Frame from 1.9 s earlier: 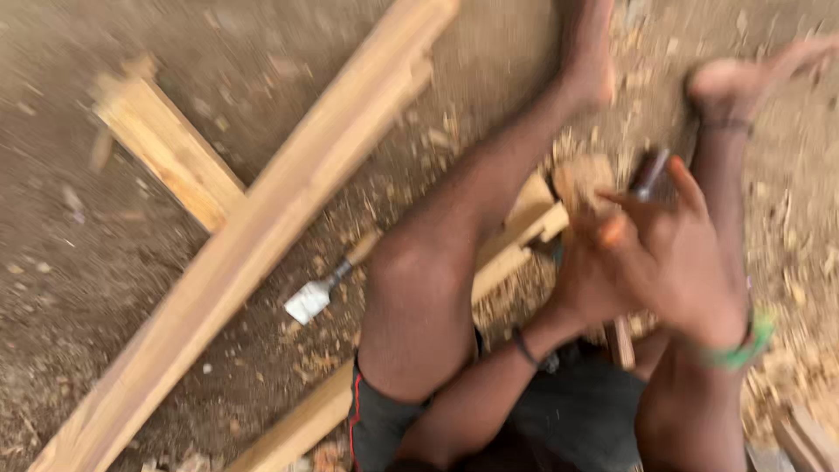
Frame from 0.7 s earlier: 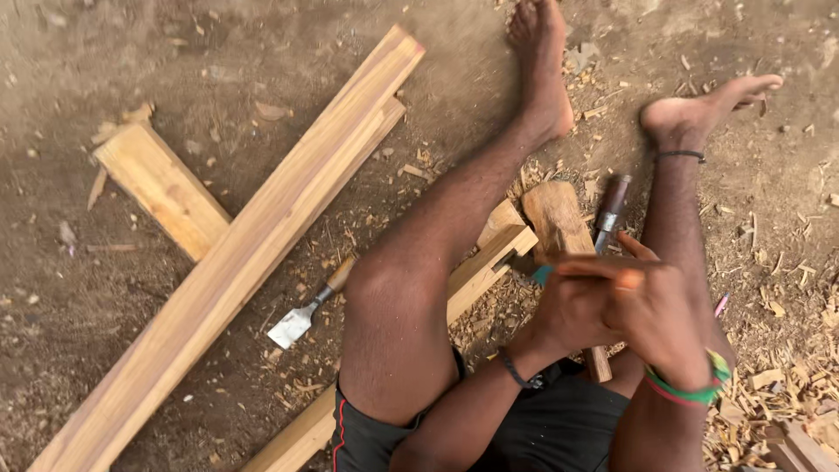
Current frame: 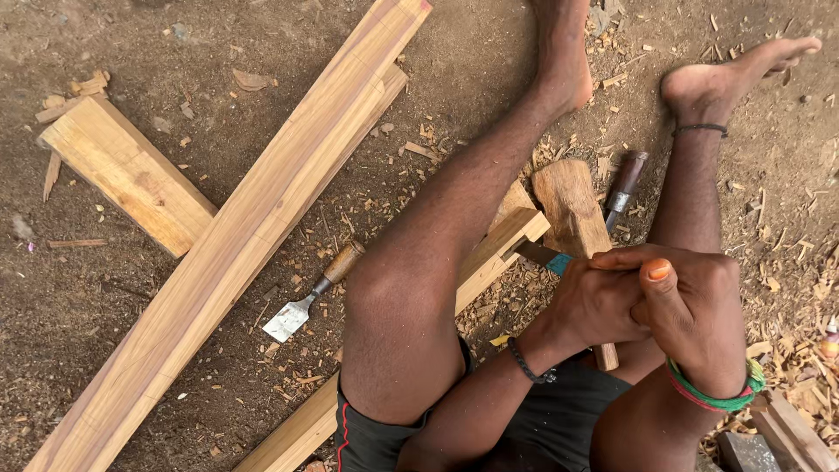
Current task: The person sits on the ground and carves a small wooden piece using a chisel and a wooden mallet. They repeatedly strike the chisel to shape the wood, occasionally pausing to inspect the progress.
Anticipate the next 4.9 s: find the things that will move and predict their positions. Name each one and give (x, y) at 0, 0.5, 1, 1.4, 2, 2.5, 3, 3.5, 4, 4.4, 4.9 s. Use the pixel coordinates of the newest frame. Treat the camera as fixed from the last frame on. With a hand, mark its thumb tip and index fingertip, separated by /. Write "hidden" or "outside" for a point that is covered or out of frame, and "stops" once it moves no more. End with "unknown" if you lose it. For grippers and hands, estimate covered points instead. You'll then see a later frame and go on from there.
wood-handled chisel with blue band: (564, 266) (544, 249) (548, 279) (593, 286) (552, 268) (544, 273) (583, 279) (521, 275) (546, 265) (537, 254) (541, 267)
left hand: (670, 301)/(652, 286) (663, 305)/(640, 280) (641, 304)/(619, 291) (698, 344)/(675, 336) (649, 315)/(624, 310) (645, 303)/(626, 293) (654, 301)/(642, 276) (623, 307)/(614, 278) (628, 312)/(606, 303) (637, 301)/(598, 298) (646, 298)/(609, 304)
right hand: (647, 257)/(608, 253) (604, 261)/(595, 245) (584, 272)/(585, 260) (706, 341)/(660, 312) (644, 278)/(620, 273) (768, 38)/(811, 39) (684, 223)/(697, 182) (555, 292)/(548, 265) (678, 316)/(594, 273) (660, 258)/(589, 251) (646, 304)/(601, 265)

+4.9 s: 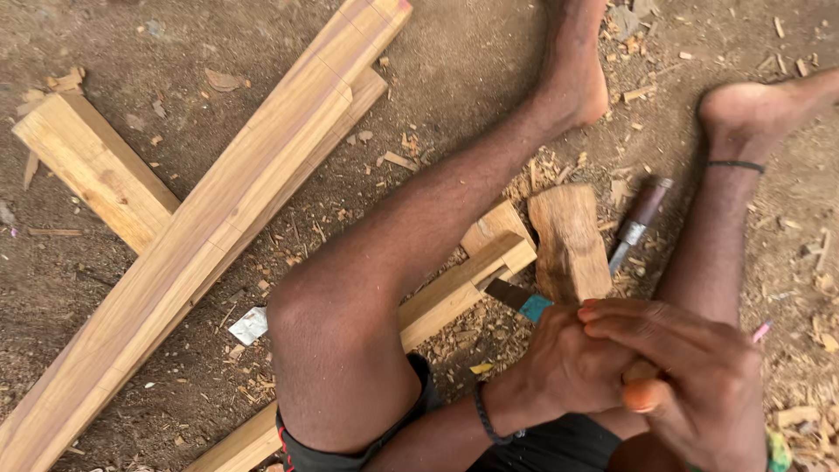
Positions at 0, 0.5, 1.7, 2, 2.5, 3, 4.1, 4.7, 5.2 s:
wood-handled chisel with blue band: (539, 308) (536, 308) (513, 376) outside (638, 372) (588, 360) (575, 332) (628, 374) (640, 366)
narrow wooden beam with mortise slot: (416, 320) (416, 320) (416, 320) (416, 320) (416, 320) (441, 231) (442, 231) (460, 230) (459, 228)
left hand: (665, 360)/(621, 358) (653, 360)/(621, 352) (623, 437)/(619, 425) outside outside (278, 364)/(274, 336) (310, 339)/(304, 308) (285, 357)/(284, 343) (274, 365)/(266, 356)
right hand: (630, 389)/(604, 320) (617, 364)/(602, 311) (603, 442)/(583, 402) outside (598, 374)/(573, 373) (551, 366)/(544, 362) (539, 347)/(536, 346) (586, 369)/(578, 374) (593, 362)/(587, 362)

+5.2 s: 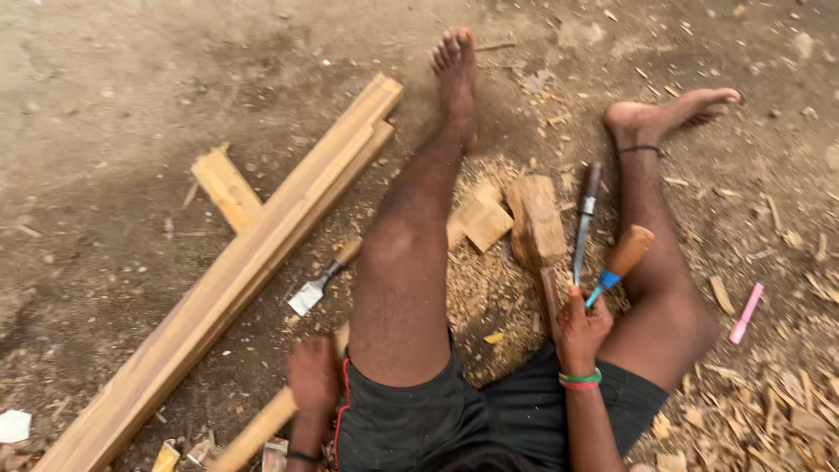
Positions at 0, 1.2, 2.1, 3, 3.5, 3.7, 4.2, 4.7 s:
wood-handled chisel with blue band: (608, 279) (612, 236) (638, 243) (546, 232) (553, 238) (556, 237) (555, 255) (555, 240)
narrow wooden beam with mortise slot: (454, 232) (430, 301) (430, 280) stops
left hand: (331, 361)/(326, 348) (349, 387)/(332, 377) (309, 346)/(295, 337) (550, 249)/(552, 232) (544, 256)/(551, 235) (545, 252)/(549, 233) (536, 261)/(554, 242) (541, 251)/(552, 225)
right hand: (572, 288)/(572, 295) (589, 255)/(592, 259) (619, 251)/(605, 258) (515, 242)/(515, 233) (519, 249)/(524, 236) (518, 257)/(519, 246) (518, 260)/(521, 244) (516, 254)/(526, 234)

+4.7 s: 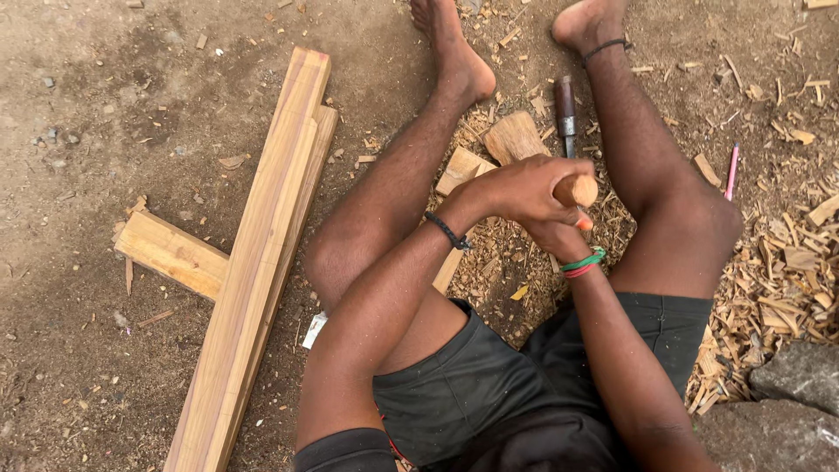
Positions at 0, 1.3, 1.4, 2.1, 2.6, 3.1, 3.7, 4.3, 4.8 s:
wood-handled chisel with blue band: (574, 191) (575, 180) (572, 189) (581, 150) (578, 174) (583, 163) (571, 171) (560, 178) hidden
left hand: (585, 228)/(582, 188) (588, 208)/(582, 184) (588, 212)/(584, 185) (593, 179)/(593, 135) (595, 203)/(598, 168) (596, 190)/(597, 152) (584, 198)/(586, 167) (577, 199)/(580, 167) (547, 200)/(547, 167)
right hand: (520, 205)/(526, 180) (616, 193)/(604, 198) (618, 190)/(606, 196) (621, 183)/(612, 186) (627, 169)/(616, 177) (683, 125)/(654, 127) (523, 111)/(509, 118) (604, 113)/(555, 113) (506, 131)/(495, 125)

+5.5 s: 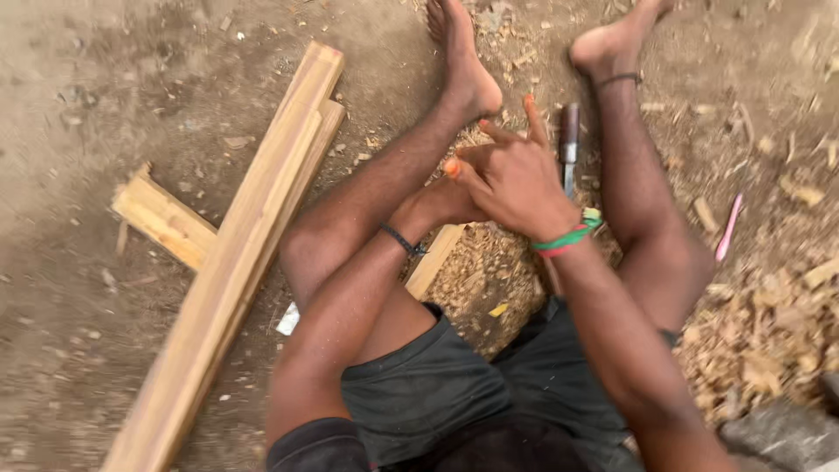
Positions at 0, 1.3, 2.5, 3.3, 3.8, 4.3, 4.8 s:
wood-handled chisel with blue band: hidden hidden hidden (533, 199) (541, 201) (547, 205) (554, 210)
left hand: (504, 214)/(507, 204) (514, 218)/(514, 197) (516, 217)/(510, 203) (547, 222)/(550, 200) (555, 227)/(557, 201) (557, 224)/(562, 198) (556, 230)/(570, 195)
right hand: (447, 165)/(464, 161) (486, 167)/(471, 162) (502, 151)/(463, 150) (596, 157)/(539, 137) (582, 157)/(542, 138) (607, 165)/(568, 149) (594, 167)/(554, 142)

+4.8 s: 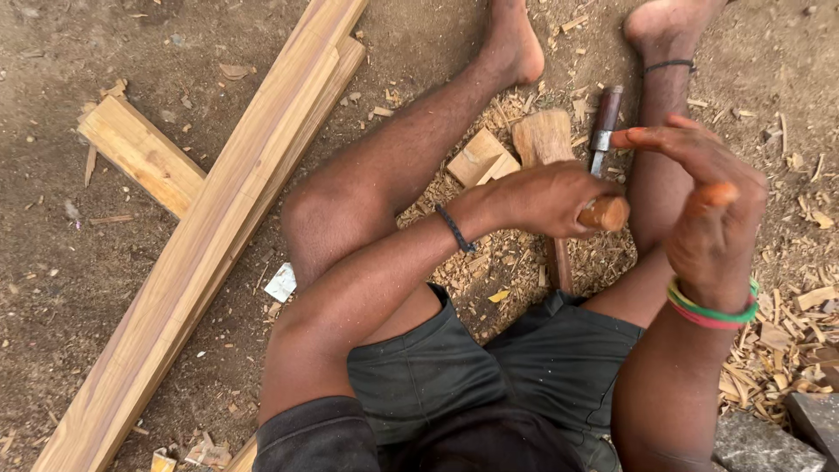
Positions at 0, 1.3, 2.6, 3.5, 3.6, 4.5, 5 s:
wood-handled chisel with blue band: (598, 212) (587, 200) (567, 176) hidden hidden (507, 177) (557, 204)
left hand: (597, 235)/(619, 198) (588, 222)/(598, 199) (591, 203)/(590, 179) (536, 210)/(549, 175) (520, 204)/(530, 177) (528, 203)/(525, 189) (575, 220)/(586, 198)
right hand: (717, 201)/(641, 147) (708, 144)/(615, 127) (794, 92)/(642, 87) (505, 139)/(510, 108) (503, 162)/(500, 133) (577, 145)/(523, 134) outside/(702, 111)

